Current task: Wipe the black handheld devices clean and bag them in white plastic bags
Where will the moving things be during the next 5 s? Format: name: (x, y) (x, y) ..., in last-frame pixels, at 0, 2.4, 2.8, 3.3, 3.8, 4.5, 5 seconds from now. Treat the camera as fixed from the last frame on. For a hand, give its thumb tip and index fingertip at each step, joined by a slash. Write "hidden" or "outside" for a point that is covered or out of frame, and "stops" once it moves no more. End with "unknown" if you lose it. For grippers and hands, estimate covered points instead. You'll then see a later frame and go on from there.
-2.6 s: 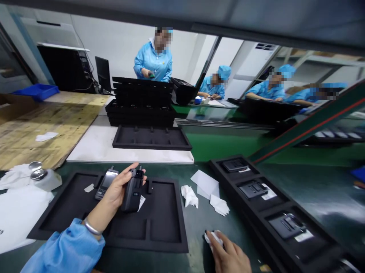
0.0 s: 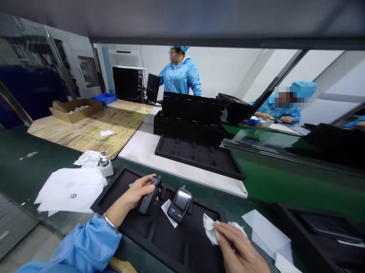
black handheld device: (149, 196) (144, 189) (147, 190) (147, 189) (145, 188) stops
small crumpled white wipe: (210, 228) outside outside outside outside outside hidden
crumpled white wipe: (237, 230) (237, 230) (240, 233) (244, 250) (240, 251) (256, 262) (239, 259)
folded white wipe: (286, 265) (286, 265) (286, 265) (278, 255) (288, 271) stops
left hand: (157, 184)/(157, 175) (147, 176)/(149, 171) (148, 178)/(153, 175) (149, 178)/(154, 180) (145, 177)/(155, 180) (143, 179)/(151, 177) (144, 179)/(153, 176)
right hand: (218, 232)/(214, 228) outside (244, 243)/(245, 238) (288, 257)/(285, 256) (239, 260)/(237, 260) outside/(288, 272) (248, 263)/(245, 256)

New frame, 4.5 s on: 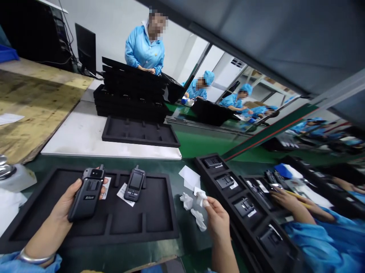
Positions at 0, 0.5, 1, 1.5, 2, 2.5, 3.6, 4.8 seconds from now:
black handheld device: (87, 194) (87, 194) (93, 200) (94, 207) (97, 221) (88, 223) (89, 217) hidden
crumpled white wipe: (186, 201) (178, 205) (171, 181) (108, 199) (131, 186) (116, 209) (144, 188) (118, 181)
left hand: (84, 180)/(98, 172) (86, 180)/(99, 170) (93, 181)/(108, 181) (95, 188)/(109, 178) (98, 196)/(118, 202) (89, 197)/(111, 192) (83, 193)/(110, 186) unknown
right hand: (203, 200)/(200, 197) (183, 204)/(181, 200) (170, 182)/(172, 179) (112, 208)/(111, 203) (140, 189)/(136, 180) (136, 204)/(119, 208) (149, 192)/(151, 186) (116, 193)/(120, 186)

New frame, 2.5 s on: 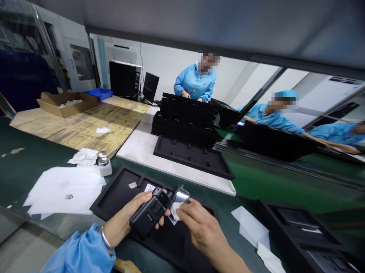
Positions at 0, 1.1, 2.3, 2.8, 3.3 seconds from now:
black handheld device: (150, 213) (149, 210) hidden hidden (157, 209)
crumpled white wipe: (176, 211) (200, 204) (179, 188) (178, 196) (186, 188)
right hand: (191, 216)/(176, 212) (205, 211)/(206, 207) (174, 199)/(177, 194) (175, 200)/(177, 195) (189, 189)/(189, 189)

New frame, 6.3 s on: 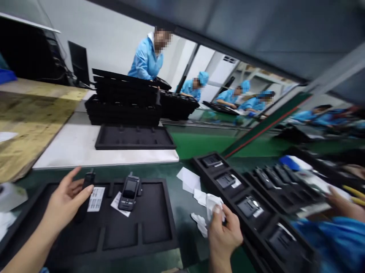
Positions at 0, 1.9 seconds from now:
black handheld device: (84, 196) (94, 186)
crumpled white wipe: (214, 206) (210, 198)
left hand: (92, 184)/(80, 168) (100, 182)/(90, 167)
right hand: (212, 207)/(213, 201) (217, 199)/(219, 198)

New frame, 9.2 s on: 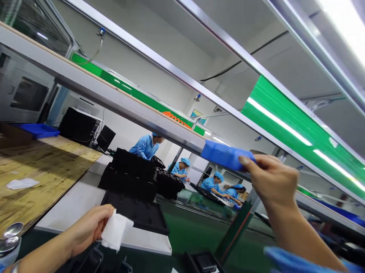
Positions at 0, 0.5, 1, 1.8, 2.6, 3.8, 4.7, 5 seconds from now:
blue plastic bin of wipes: (227, 155) (195, 138) (167, 122) hidden hidden hidden hidden hidden
stack of flat white wipes: (116, 231) (104, 238) (111, 236) outside outside hidden outside outside
left hand: (118, 214)/(109, 218) (100, 219)/(94, 225) (104, 215)/(101, 220) outside outside outside outside outside

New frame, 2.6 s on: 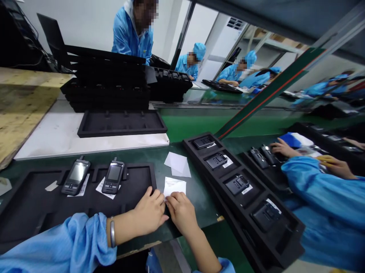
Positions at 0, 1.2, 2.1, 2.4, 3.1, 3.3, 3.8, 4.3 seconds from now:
single white wipe: hidden (174, 201) (128, 198) (106, 200) (72, 205) (68, 201) (67, 201) (46, 205)
left hand: (169, 217)/(163, 203) (169, 192)/(170, 183) (117, 207)/(124, 192) (93, 204)/(104, 195) (64, 202)/(64, 202) (61, 203)/(61, 202) (50, 203)/(58, 194) (39, 207)/(52, 205)
right hand: (169, 200)/(165, 200) (187, 190)/(183, 189) (131, 205)/(140, 190) (112, 209)/(113, 199) (78, 200)/(91, 196) (70, 199)/(82, 193) (65, 197)/(74, 192) (52, 211)/(48, 202)

